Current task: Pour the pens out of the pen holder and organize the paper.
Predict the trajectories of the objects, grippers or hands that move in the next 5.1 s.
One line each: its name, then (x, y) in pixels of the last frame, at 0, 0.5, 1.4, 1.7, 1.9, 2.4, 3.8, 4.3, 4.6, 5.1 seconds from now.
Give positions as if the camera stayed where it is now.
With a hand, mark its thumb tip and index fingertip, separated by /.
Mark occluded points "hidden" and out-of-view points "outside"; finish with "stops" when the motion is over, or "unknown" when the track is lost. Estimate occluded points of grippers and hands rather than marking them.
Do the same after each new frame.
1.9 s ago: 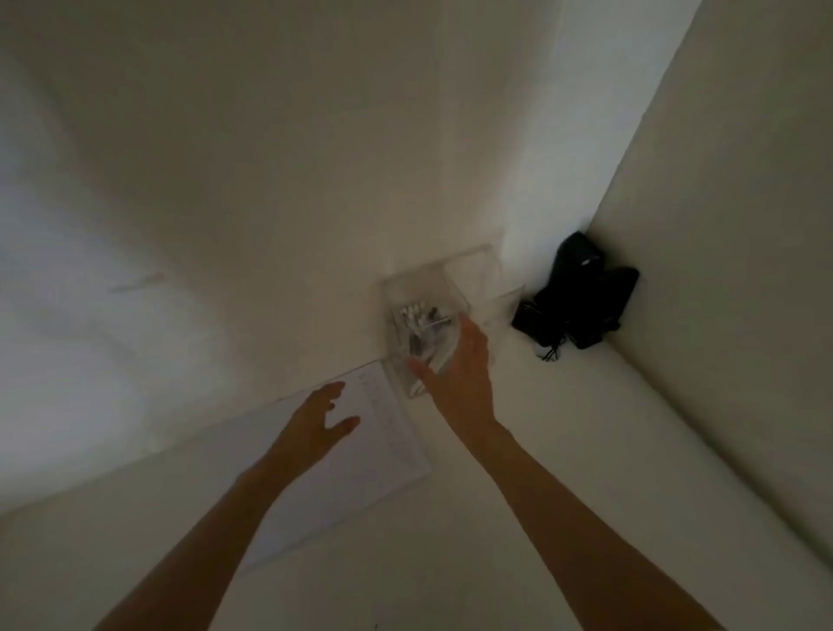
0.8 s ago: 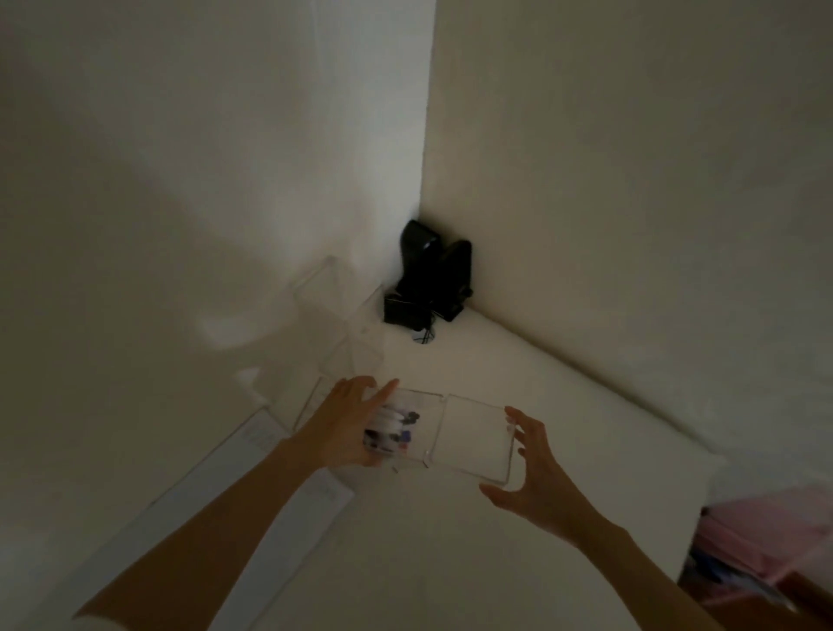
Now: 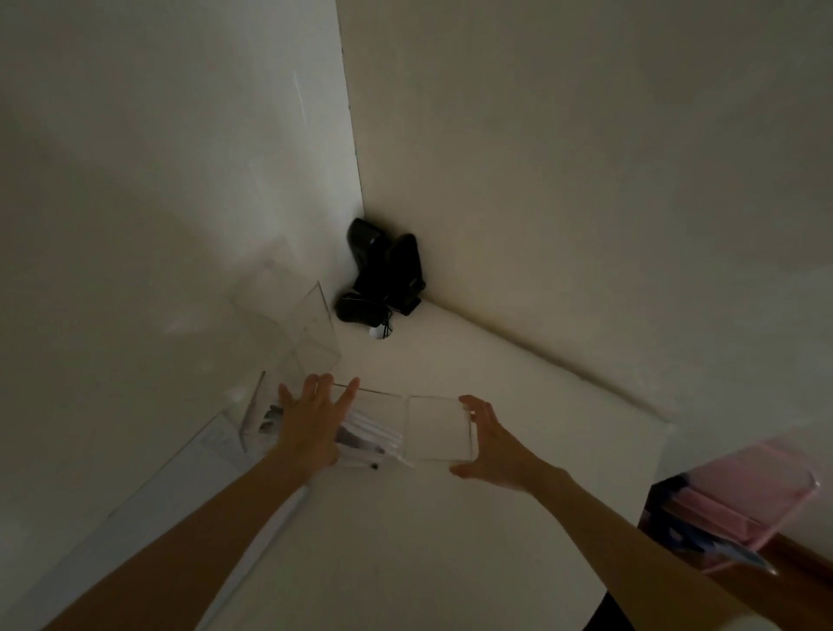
clear plastic pen holder: (364, 424) (351, 417) (403, 374) (419, 379) (405, 380) (341, 402) (242, 405) (226, 363) (232, 348) (226, 354)
bunch of pens: (354, 437) (394, 457) (411, 456) stops
left hand: (336, 446)/(354, 370) (335, 453)/(326, 371) (393, 404)/(385, 332) (422, 410)/(396, 340) (385, 413)/(387, 337) (314, 429)/(322, 352) (241, 452)/(210, 350) (235, 425)/(210, 357) (251, 403)/(232, 356) (228, 445)/(211, 422)
right hand: (447, 468)/(459, 396) (435, 443)/(438, 377) (485, 413)/(488, 349) (502, 409)/(499, 345) (491, 414)/(487, 348) (436, 427)/(430, 357) (337, 432)/(348, 354) (264, 401)/(285, 320) (247, 393)/(286, 314) (234, 419)/(286, 340)

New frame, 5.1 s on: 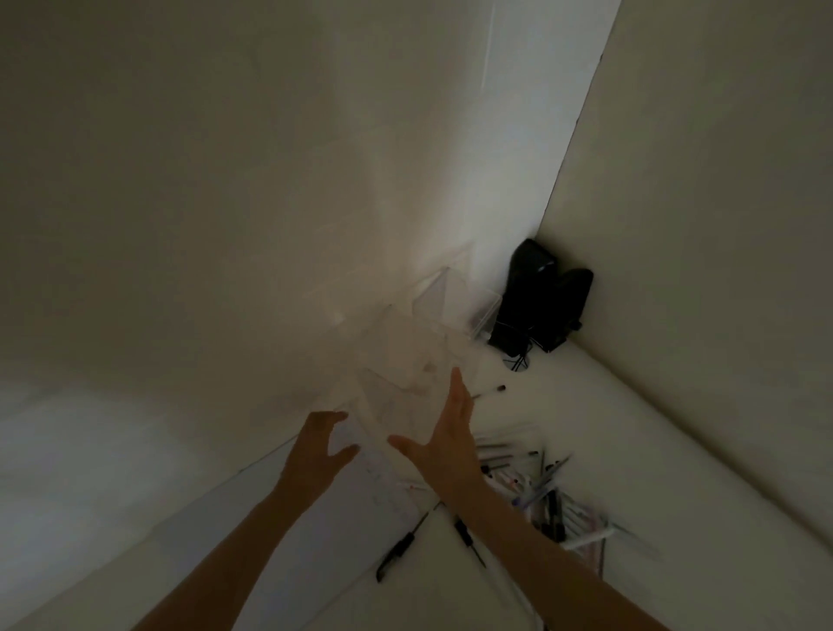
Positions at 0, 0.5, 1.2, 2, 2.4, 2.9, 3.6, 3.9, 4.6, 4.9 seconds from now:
clear plastic pen holder: (406, 371) (380, 359) (383, 362) (404, 372) stops
stack of white paper: (306, 527) (306, 527) (306, 527) (306, 527) (306, 527) (288, 608) (271, 619) outside outside outside
left hand: (358, 445)/(344, 416) (334, 527)/(312, 472) (402, 407)/(351, 384) (255, 534)/(229, 510) (245, 523)/(215, 502) (245, 571)/(210, 552) (239, 602)/(207, 571) (235, 597)/(144, 548) outside outside
right hand: (383, 431)/(450, 363) (381, 421)/(419, 392) (467, 413)/(467, 402) (380, 569)/(364, 559) (345, 547)/(347, 548) (376, 492)/(389, 468) (351, 486)/(363, 485) (335, 554)/(354, 539) outside outside

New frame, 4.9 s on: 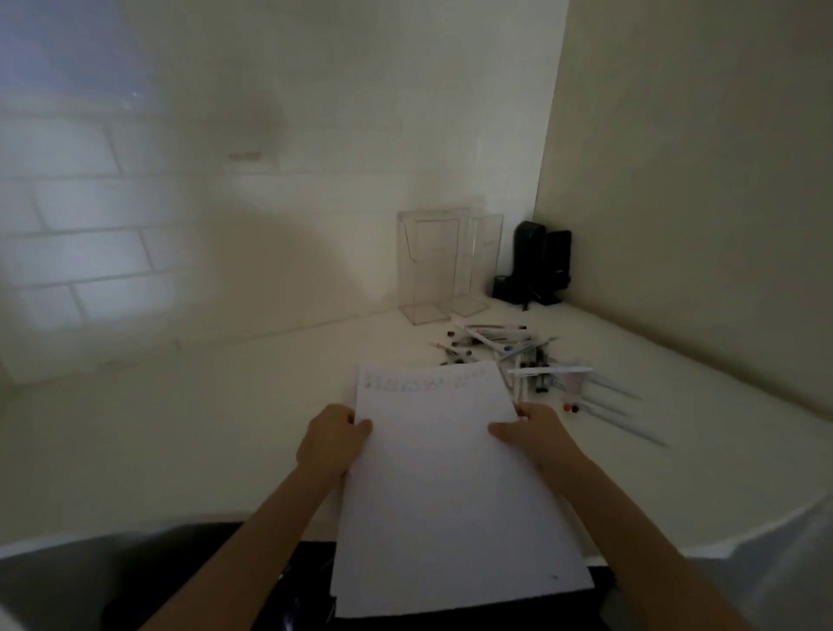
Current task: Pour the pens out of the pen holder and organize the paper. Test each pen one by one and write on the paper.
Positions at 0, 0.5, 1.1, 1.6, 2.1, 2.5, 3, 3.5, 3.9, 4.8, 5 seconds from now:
stack of white paper: (442, 488) (407, 439) (303, 444) (370, 447) (439, 463) stops
pen with black cap and grip: hidden hidden (404, 363) (455, 353) (457, 370) (437, 372) (437, 376) (452, 352) (397, 348) stops
left hand: (369, 419)/(359, 435) (347, 376)/(337, 368) (248, 387)/(240, 373) (316, 382)/(307, 372) (373, 392)/(348, 359) (412, 379)/(414, 378) (417, 379)/(417, 386) (378, 402)/(366, 377) (369, 409)/(368, 387) stops
right hand: (491, 431)/(491, 418) (448, 387)/(456, 371) (398, 346)/(419, 357) (441, 342)/(449, 352) (457, 362)/(457, 368) (433, 367)/(435, 374) (426, 376)/(426, 376) (443, 349)/(432, 351) (374, 360)/(383, 363) (375, 368)/(386, 369) (375, 367)/(387, 366)

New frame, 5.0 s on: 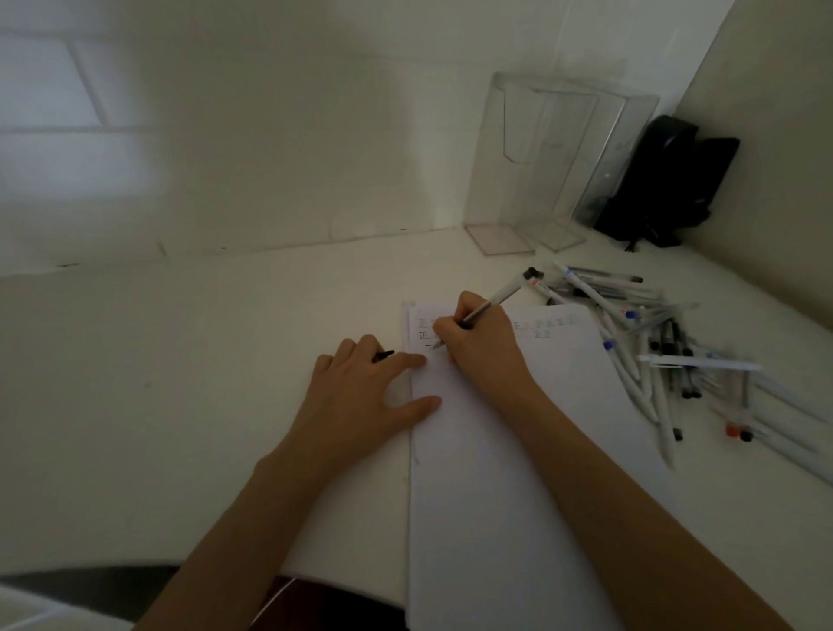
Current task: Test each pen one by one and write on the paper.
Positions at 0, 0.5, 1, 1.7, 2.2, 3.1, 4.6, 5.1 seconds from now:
pen with black cap and grip: (482, 310) (478, 311) (503, 317) (490, 342) (467, 345) (308, 327) stops
clear pen with blue end: hidden hidden hidden hidden hidden hidden (490, 370) (464, 355)
left hand: (437, 399)/(427, 351) (436, 399)/(427, 351) (395, 370)/(402, 336) (405, 365)/(404, 354) (420, 370)/(419, 364) (394, 364)/(401, 358) (453, 387)/(435, 386) (434, 360)/(413, 316)
right hand: (441, 321)/(461, 327) (436, 325)/(455, 332) (446, 310)/(467, 325) (459, 317)/(479, 349) (437, 320)/(463, 351) (631, 313)/(642, 339) (454, 366)/(474, 382) (469, 346)/(466, 346)

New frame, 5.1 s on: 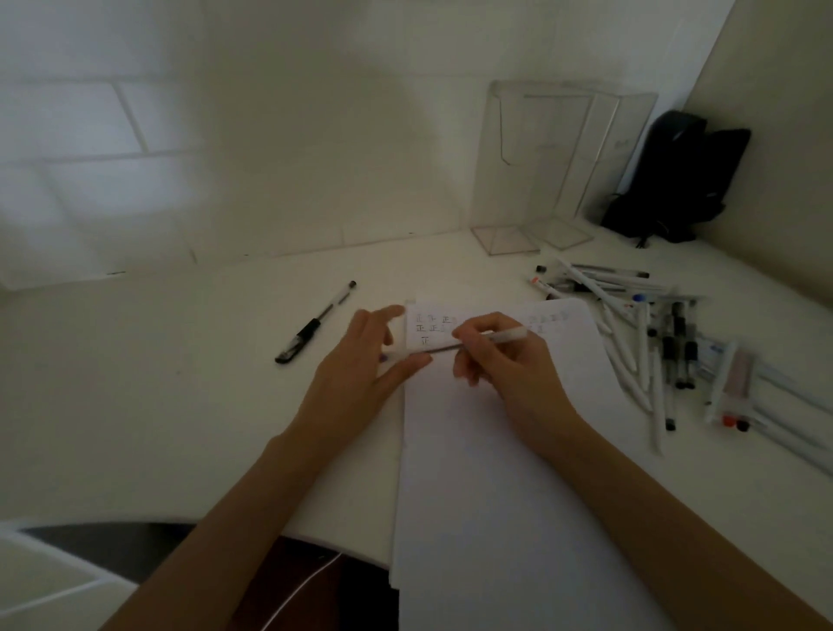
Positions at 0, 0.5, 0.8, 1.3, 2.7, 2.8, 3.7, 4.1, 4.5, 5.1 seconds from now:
clear pen with blue end: (453, 345) (449, 344) (457, 336) (473, 354) (540, 308) (543, 304) (484, 298) (486, 297) (482, 299) (509, 300)
left hand: (425, 350)/(409, 311) (419, 362)/(401, 368) (442, 367)/(425, 328) (436, 374)/(434, 359) (449, 365)/(420, 325) (470, 394)/(450, 335) (457, 390)/(443, 345) (460, 390)/(443, 345) (452, 390)/(443, 348) (409, 352)/(413, 326)
right hand: (457, 336)/(454, 337) (495, 335)/(488, 287) (465, 331)/(476, 342) (450, 348)/(456, 355) (513, 290)/(492, 307) (478, 294)/(492, 311) (445, 316)/(465, 318) (445, 317)/(464, 321) (440, 320)/(460, 322) (446, 299)/(472, 318)

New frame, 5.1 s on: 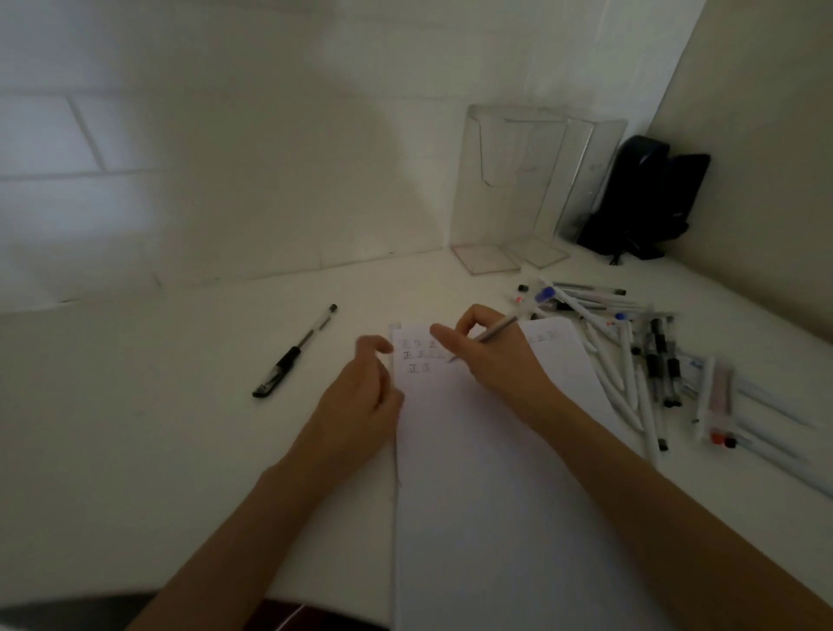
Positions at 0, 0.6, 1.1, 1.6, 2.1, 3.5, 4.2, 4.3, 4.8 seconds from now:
clear pen with blue end: (501, 325) (496, 355) (483, 364) (446, 324) (349, 347) (336, 353) stops
white retractable pen: (575, 307) (575, 307) (575, 307) (575, 307) (567, 300) (487, 336) (514, 335) (510, 331) (491, 319)
left hand: (398, 381)/(402, 353) (419, 387)/(411, 380) (420, 393)/(420, 384) (394, 358)/(395, 363) (343, 365)/(333, 349) (419, 408)/(421, 400) (448, 447)/(445, 401) (447, 446)/(446, 400) (441, 449)/(445, 401)
right hand: (435, 324)/(463, 343) (464, 327)/(489, 358) (447, 342)/(478, 367) (433, 347)/(429, 344) (580, 332)/(583, 323) (455, 348)/(490, 358) (500, 296)/(478, 339) (459, 313)/(463, 340) (439, 339)/(457, 346)

